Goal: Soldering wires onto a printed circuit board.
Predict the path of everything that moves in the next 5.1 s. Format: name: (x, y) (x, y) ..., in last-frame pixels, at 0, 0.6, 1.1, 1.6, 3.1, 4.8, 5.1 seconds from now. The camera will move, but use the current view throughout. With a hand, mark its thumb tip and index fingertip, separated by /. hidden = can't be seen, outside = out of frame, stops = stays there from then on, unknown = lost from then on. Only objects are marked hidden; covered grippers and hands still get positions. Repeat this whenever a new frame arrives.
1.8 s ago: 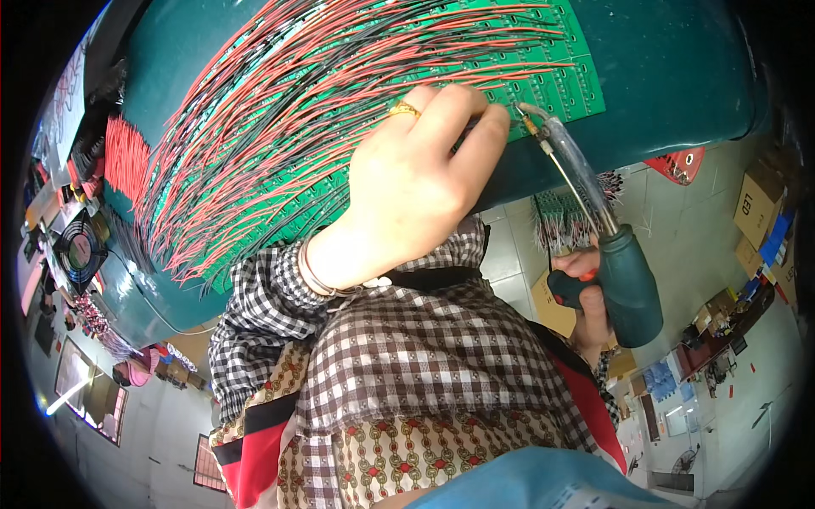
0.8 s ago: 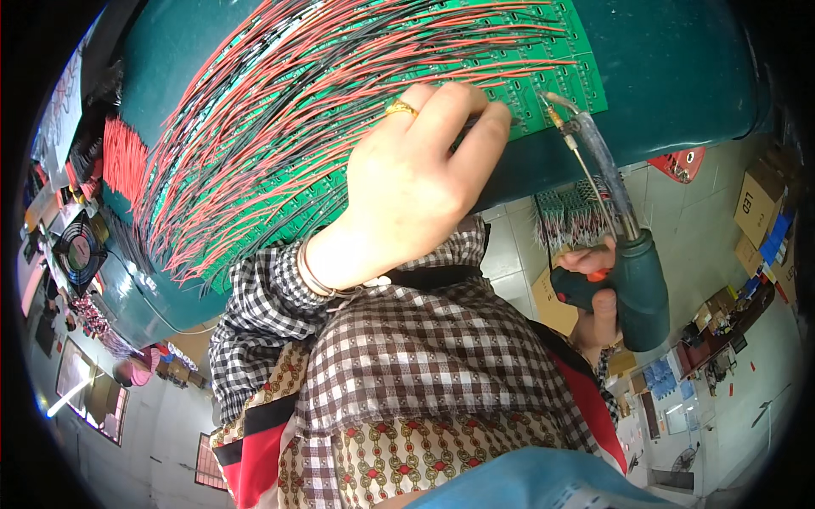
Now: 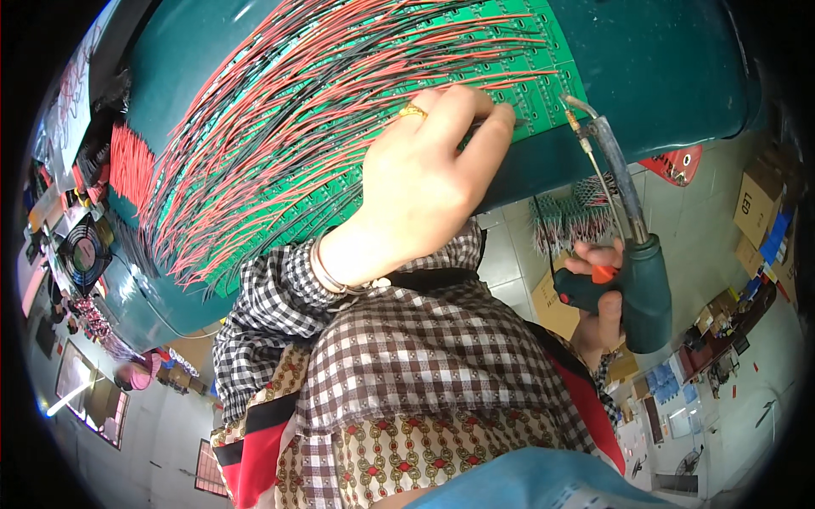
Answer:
left hand: (478, 135)/(507, 112) (481, 136)/(511, 114) (480, 139)/(510, 115) (481, 140)/(511, 114) (497, 131)/(529, 111) unknown
right hand: (616, 298)/(612, 233) (601, 295)/(601, 236) (594, 292)/(594, 234) (598, 298)/(596, 235) (632, 304)/(624, 236) (606, 294)/(608, 233) (611, 294)/(607, 231)

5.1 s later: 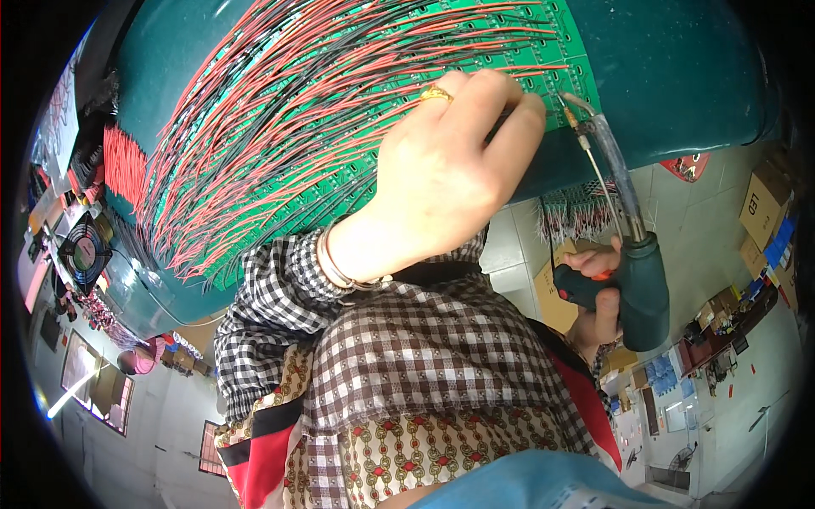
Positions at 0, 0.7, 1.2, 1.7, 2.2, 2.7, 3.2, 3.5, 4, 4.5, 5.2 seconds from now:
teal soldering gun: (638, 268) (641, 273) (635, 269) (638, 273) (646, 275) (660, 278) (646, 278) (640, 274) stops
left hand: (493, 130)/(531, 105) (496, 125)/(533, 105) (496, 123)/(533, 104) (495, 125)/(533, 105) (495, 119)/(527, 104) (502, 113)/(551, 97) (515, 121)/(542, 94) (506, 113)/(543, 96) stops
right hand: (609, 298)/(610, 230) (614, 302)/(614, 233) (610, 298)/(611, 230) (605, 300)/(611, 234) (621, 307)/(621, 235) (638, 305)/(638, 234) (623, 299)/(618, 235) (611, 299)/(609, 234) stops

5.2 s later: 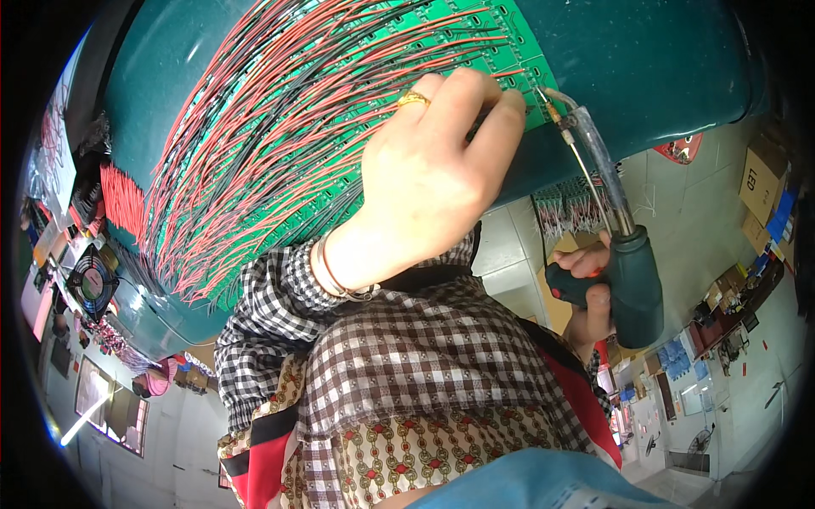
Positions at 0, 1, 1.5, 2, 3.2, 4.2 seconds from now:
teal soldering gun: (628, 263) (633, 267) (640, 272) (658, 276) (692, 259) (777, 269)
green circuit board panel with soldered wires: (344, 111) (344, 111) (344, 111) (344, 111) (366, 100) (349, 90)
right hand: (594, 293)/(596, 225) (600, 297)/(601, 227) (609, 302)/(609, 232) (636, 305)/(634, 228) (690, 286)/(682, 202) (779, 302)/(770, 200)

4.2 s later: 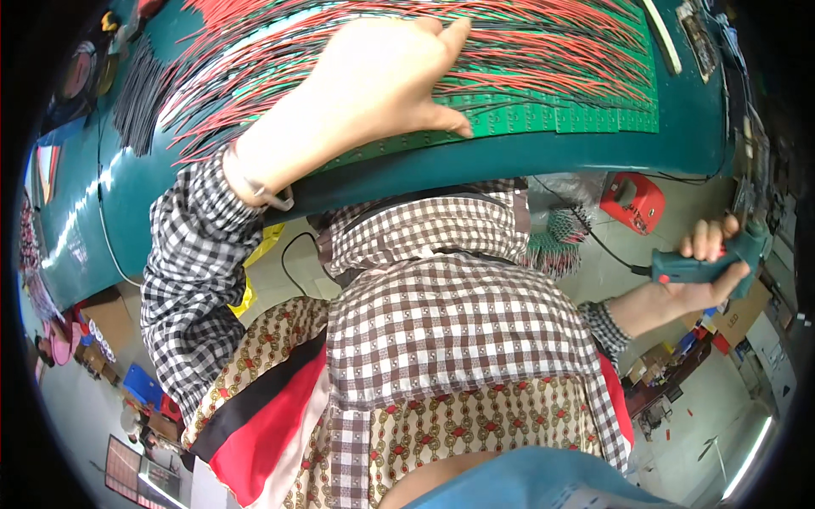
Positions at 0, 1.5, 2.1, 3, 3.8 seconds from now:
teal soldering gun: (735, 258) (682, 198) (682, 203) (705, 203) (715, 190)
green circuit board panel with soldered wires: (484, 76) (502, 89) (431, 97) stops
left hand: (463, 93)/(450, 45) (486, 120)/(502, 61) (492, 104)/(501, 51) (304, 98)/(306, 63) outside
right hand: (740, 278)/(725, 219) (702, 214)/(661, 158) (700, 216)/(662, 164) (714, 214)/(687, 163) (729, 213)/(694, 153)

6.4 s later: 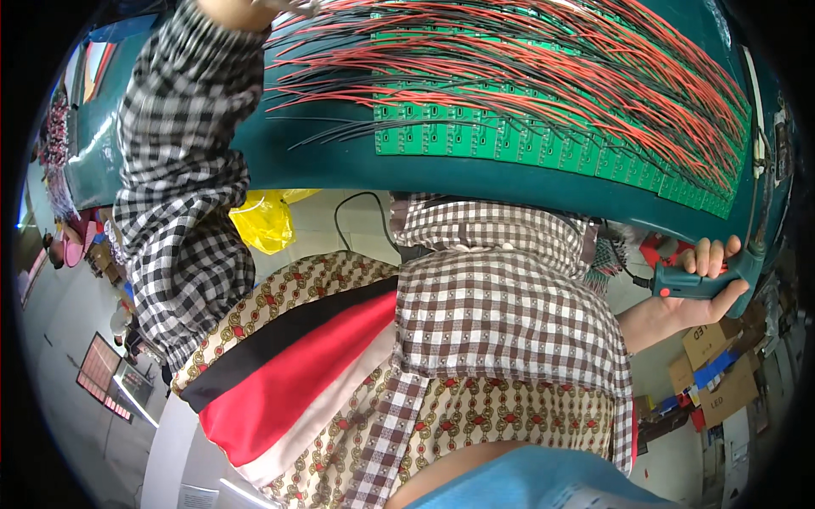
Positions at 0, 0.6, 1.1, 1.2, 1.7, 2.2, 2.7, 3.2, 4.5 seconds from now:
teal soldering gun: (736, 272) (740, 260) (741, 261) (742, 260) (742, 258) (737, 261) (661, 251) (616, 245) (603, 243)
small bunch of red wires: hidden (385, 85) (393, 85) (392, 84) (391, 82) (367, 113) (384, 131) (389, 126) (388, 121)

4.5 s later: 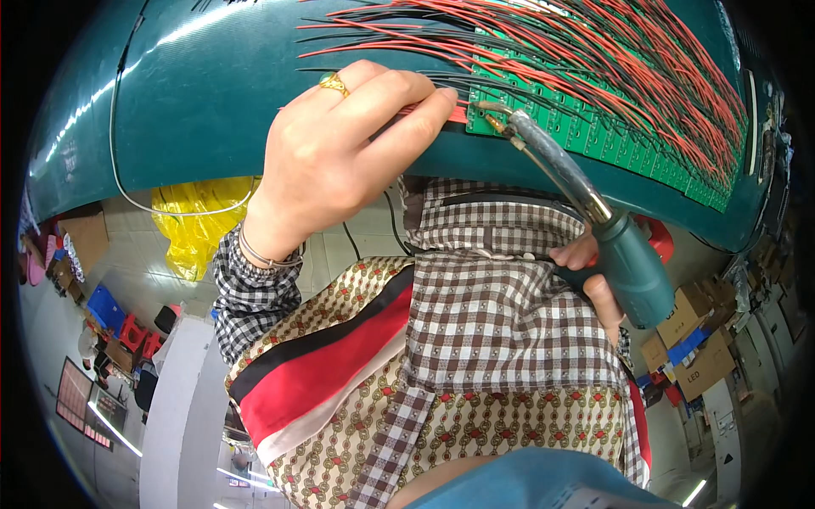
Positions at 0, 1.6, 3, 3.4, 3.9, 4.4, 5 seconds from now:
teal soldering gun: (620, 244) (641, 241) (643, 242) (633, 244) (623, 241) (620, 242) (633, 244)
small bunch of red wires: (407, 112) (440, 112) (432, 116) (428, 118) stops
left hand: (412, 123)/(444, 94) (438, 124)/(474, 99) (439, 125)/(468, 100) (415, 119)/(466, 104) (425, 126)/(462, 108) unknown
right hand: (587, 282)/(583, 210) (613, 284)/(604, 229) (612, 276)/(601, 221) (602, 279)/(603, 212) (604, 282)/(601, 214) (596, 285)/(592, 217) (601, 292)/(602, 215)

